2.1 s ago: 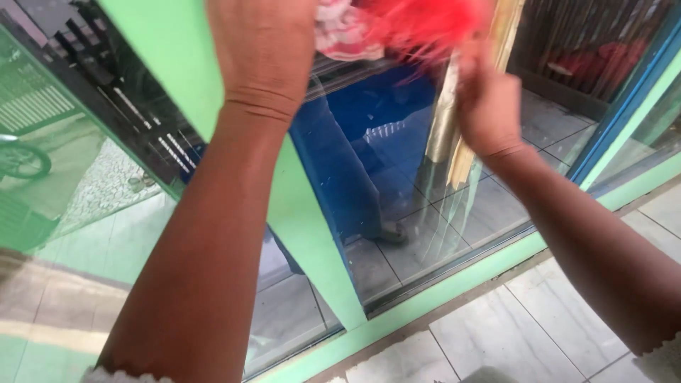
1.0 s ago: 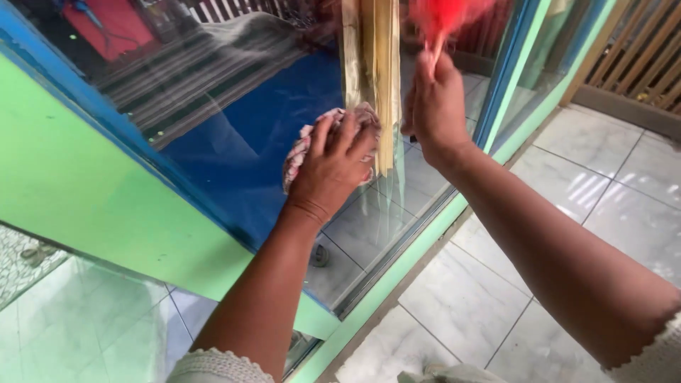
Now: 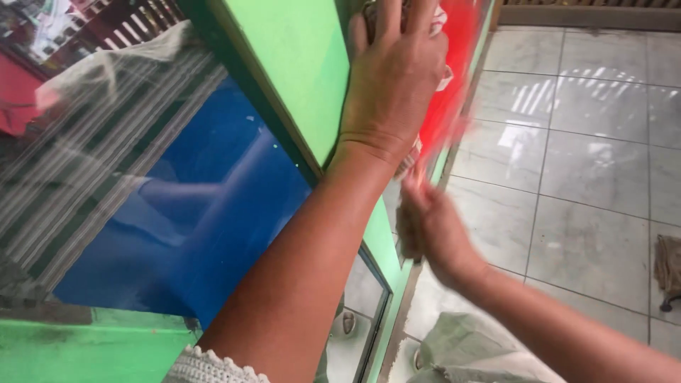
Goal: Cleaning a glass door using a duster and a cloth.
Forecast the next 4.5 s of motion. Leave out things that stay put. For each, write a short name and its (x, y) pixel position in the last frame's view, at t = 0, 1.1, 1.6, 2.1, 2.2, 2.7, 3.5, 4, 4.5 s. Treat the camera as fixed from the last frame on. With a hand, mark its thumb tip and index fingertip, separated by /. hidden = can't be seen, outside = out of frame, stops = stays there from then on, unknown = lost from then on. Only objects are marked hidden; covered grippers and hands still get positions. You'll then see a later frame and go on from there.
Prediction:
red and white striped cloth: (434, 69) (381, 128) (405, 150) (407, 159) (384, 62) (369, 72) (372, 121) (364, 152) (374, 168)
red, green and yellow feather duster: (449, 74) (420, 300) (416, 269) (419, 227) (437, 148) (444, 119) (425, 207) (428, 166) hidden
left hand: (434, 56)/(421, 47) (378, 90)/(377, 89) (404, 106)/(409, 83) (412, 119)/(412, 92) (408, 118)/(411, 90) (410, 117)/(412, 98) (414, 135)/(412, 118) (407, 150)/(403, 140) (409, 164)/(407, 155)
right hand: (402, 183)/(405, 206) (428, 336)/(446, 362) (414, 313)/(427, 332) (410, 283)/(422, 300) (411, 259)/(424, 289) (423, 235)/(437, 270) (425, 223)/(439, 228) (431, 178)/(435, 177) (423, 135)/(415, 137)

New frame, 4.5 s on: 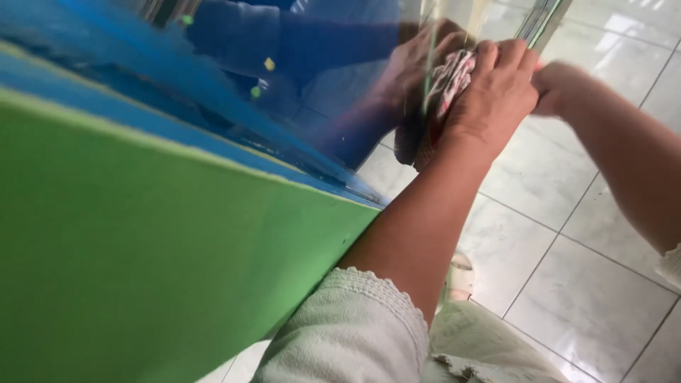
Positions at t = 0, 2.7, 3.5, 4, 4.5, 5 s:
red and white striped cloth: (451, 85) hidden hidden hidden outside outside
red, green and yellow feather duster: hidden (574, 38) (342, 175) (267, 359) outside outside
right hand: (522, 53)/(511, 54) (498, 293)/(470, 300) outside/(404, 380) outside outside outside

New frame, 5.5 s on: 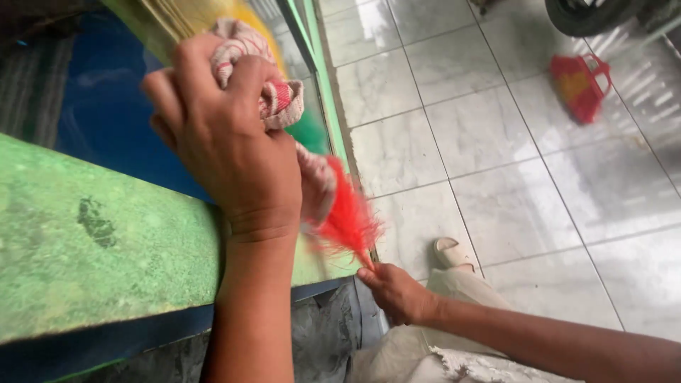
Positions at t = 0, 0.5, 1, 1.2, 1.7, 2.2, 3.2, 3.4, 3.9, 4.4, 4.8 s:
red and white striped cloth: (266, 90) (293, 137) (321, 157) (329, 179) (256, 187) (297, 184) (272, 69) (272, 62) (276, 50) (270, 50) (273, 62)
red, green and yellow feather duster: (325, 170) (342, 234) (354, 234) (316, 144) (290, 100) (318, 63) (336, 86) (347, 81) (332, 50) (352, 99) (349, 100)
left hand: (261, 105)/(269, 81) (288, 155)/(289, 135) (313, 160)/(312, 155) (324, 179)/(313, 177) (325, 192)/(300, 165) (338, 169)/(329, 160) (302, 65)/(294, 53) (295, 70)/(289, 53) (307, 54)/(302, 48) (300, 67)/(299, 43) (307, 75)/(301, 48)
right hand: (357, 267)/(368, 287) (341, 261)/(361, 290) (345, 255)/(363, 281) (349, 227)/(369, 256) (336, 187)/(343, 226) (349, 125)/(350, 149) (344, 96)/(352, 94) (324, 52)/(336, 62) (364, 125)/(378, 140) (378, 153)/(403, 165) (371, 164)/(403, 185)

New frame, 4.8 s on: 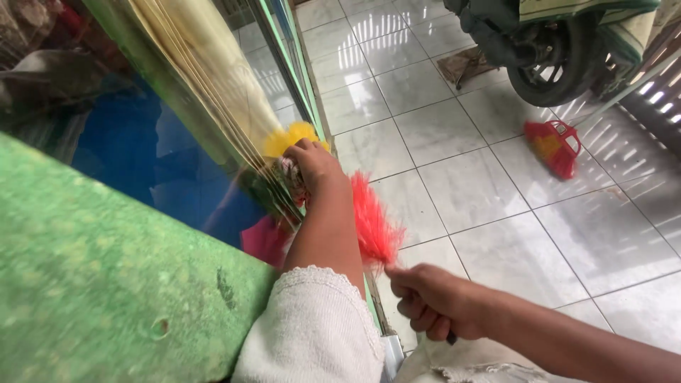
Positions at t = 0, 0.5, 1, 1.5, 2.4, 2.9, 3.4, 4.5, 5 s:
red and white striped cloth: (293, 172) (288, 154) (257, 109) (258, 51) outside outside hidden outside outside
red, green and yellow feather duster: (367, 213) (368, 217) (342, 113) outside outside outside outside outside outside
left hand: (323, 182)/(316, 159) (300, 174)/(303, 140) (292, 67)/(282, 64) (249, 50)/(243, 40) (205, 21)/outside (214, 3)/outside (238, 0)/outside outside outside
right hand: (390, 268)/(423, 289) (388, 276)/(417, 299) (366, 179)/(391, 199) (331, 60)/(349, 94) (354, 7)/(357, 42) outside/(354, 3) outside outside outside

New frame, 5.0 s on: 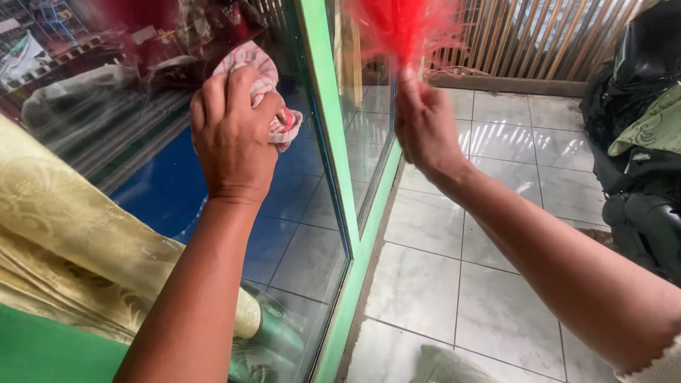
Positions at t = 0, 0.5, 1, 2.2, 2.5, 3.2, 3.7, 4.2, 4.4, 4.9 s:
red and white striped cloth: (261, 94) (287, 74) (269, 73) (253, 72) (256, 75) (293, 97) (307, 100) (307, 104) (308, 113) (296, 102)
red, green and yellow feather duster: (404, 27) (327, 46) (324, 58) (346, 59) (355, 72) (327, 40) (353, 50) (363, 63) (348, 61) (350, 96)
left hand: (266, 112)/(273, 108) (277, 82)/(286, 68) (267, 64)/(263, 60) (244, 63)/(245, 52) (257, 74)/(256, 69) (305, 104)/(297, 88) (316, 113)/(315, 104) (319, 121)/(318, 115) (317, 132)/(316, 127) (311, 126)/(310, 119)
right hand: (403, 76)/(402, 120) (339, 92)/(364, 140) (346, 99)/(357, 143) (363, 103)/(374, 136) (369, 113)/(380, 137) (330, 73)/(345, 109) (353, 83)/(352, 110) (349, 105)/(350, 124) (341, 132)/(340, 155) (340, 171)/(345, 193)

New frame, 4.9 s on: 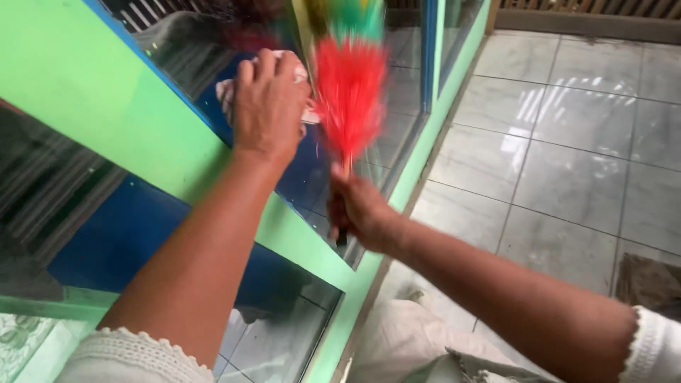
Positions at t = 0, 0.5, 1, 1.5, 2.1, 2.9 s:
red and white striped cloth: (277, 85) (292, 98) (303, 114) (324, 100) (319, 104) (345, 71)
red, green and yellow feather duster: (351, 69) (339, 145) (320, 172) (347, 119) (369, 86) (398, 116)
left hand: (298, 117)/(298, 106) (301, 123)/(303, 110) (307, 126)/(310, 118) (324, 114)/(326, 103) (334, 115)/(336, 110) (352, 82)/(353, 77)
right hand: (339, 171)/(344, 201) (314, 235)/(321, 260) (287, 263)/(295, 291) (327, 203)/(333, 233) (366, 154)/(370, 181) (400, 134)/(406, 152)

